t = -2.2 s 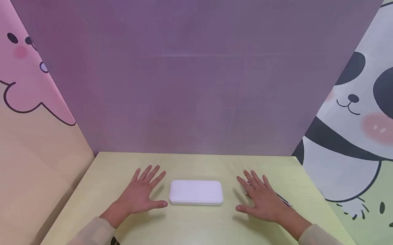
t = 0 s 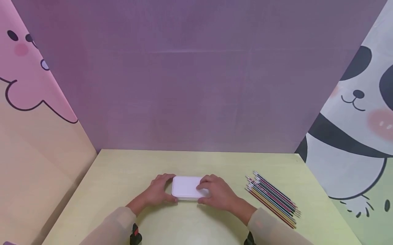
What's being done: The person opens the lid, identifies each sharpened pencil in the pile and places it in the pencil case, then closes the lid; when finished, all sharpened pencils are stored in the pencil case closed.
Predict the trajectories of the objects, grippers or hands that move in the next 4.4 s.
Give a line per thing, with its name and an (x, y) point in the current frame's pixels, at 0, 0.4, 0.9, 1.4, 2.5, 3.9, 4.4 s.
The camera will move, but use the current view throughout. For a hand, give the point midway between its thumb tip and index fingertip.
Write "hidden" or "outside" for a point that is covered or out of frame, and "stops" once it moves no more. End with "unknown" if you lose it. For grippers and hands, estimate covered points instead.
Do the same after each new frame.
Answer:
right hand: (205, 192) (206, 190) (207, 188) (209, 188) (223, 184) (229, 164) (227, 165)

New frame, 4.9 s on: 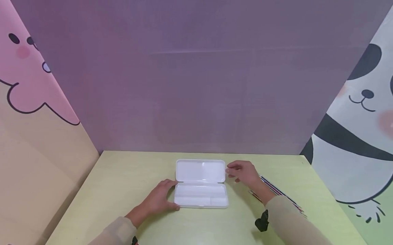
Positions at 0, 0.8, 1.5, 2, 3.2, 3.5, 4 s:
dark green pencil: (280, 191) (280, 191) (280, 191) (280, 191) (278, 188) (274, 180) (233, 174)
right hand: (233, 167) (273, 178) (285, 186) (285, 186) (285, 187) (281, 181) (243, 175)

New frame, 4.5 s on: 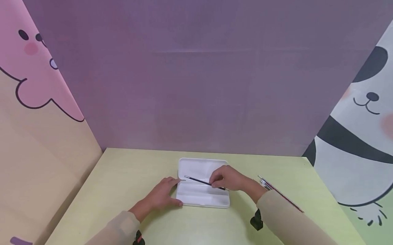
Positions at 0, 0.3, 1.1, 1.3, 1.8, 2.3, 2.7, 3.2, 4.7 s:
dark green pencil: (206, 183) (204, 190) (202, 193) stops
right hand: (219, 183) (216, 188) (214, 190) (214, 190) (218, 186) (243, 176) (270, 179) (287, 188) (288, 192)

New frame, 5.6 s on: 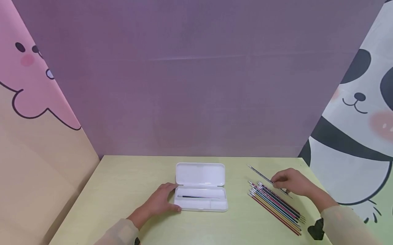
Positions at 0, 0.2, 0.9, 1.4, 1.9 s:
blue striped pencil: (270, 181) (259, 178) (209, 182) (201, 190) (200, 195)
right hand: (276, 182) (265, 179) (221, 182) (214, 189) (213, 193)

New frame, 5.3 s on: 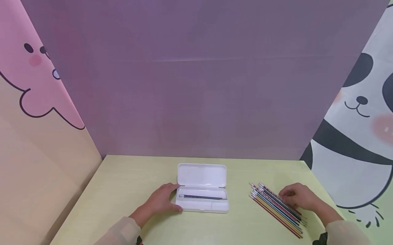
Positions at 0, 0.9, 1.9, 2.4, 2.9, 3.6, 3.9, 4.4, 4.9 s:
red striped pencil: (281, 199) (276, 189) (215, 179) (203, 187) (201, 193) stops
right hand: (285, 195) (279, 187) (223, 178) (211, 186) (211, 191) (211, 192) (214, 189) (238, 179) (268, 184)

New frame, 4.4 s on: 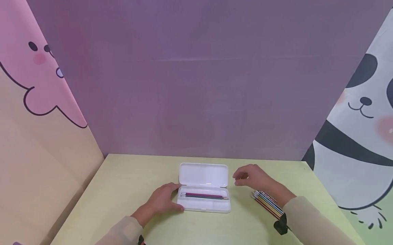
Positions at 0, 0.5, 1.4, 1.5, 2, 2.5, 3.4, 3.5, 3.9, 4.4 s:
black and white striped pencil: (283, 202) (283, 202) (283, 202) (283, 202) (284, 202) (283, 200) (237, 178) (230, 178) (209, 183) (203, 190)
right hand: (240, 179) (270, 184) (283, 194) (283, 194) (283, 194) (282, 193) (242, 176) (235, 176) (216, 181) (208, 188)

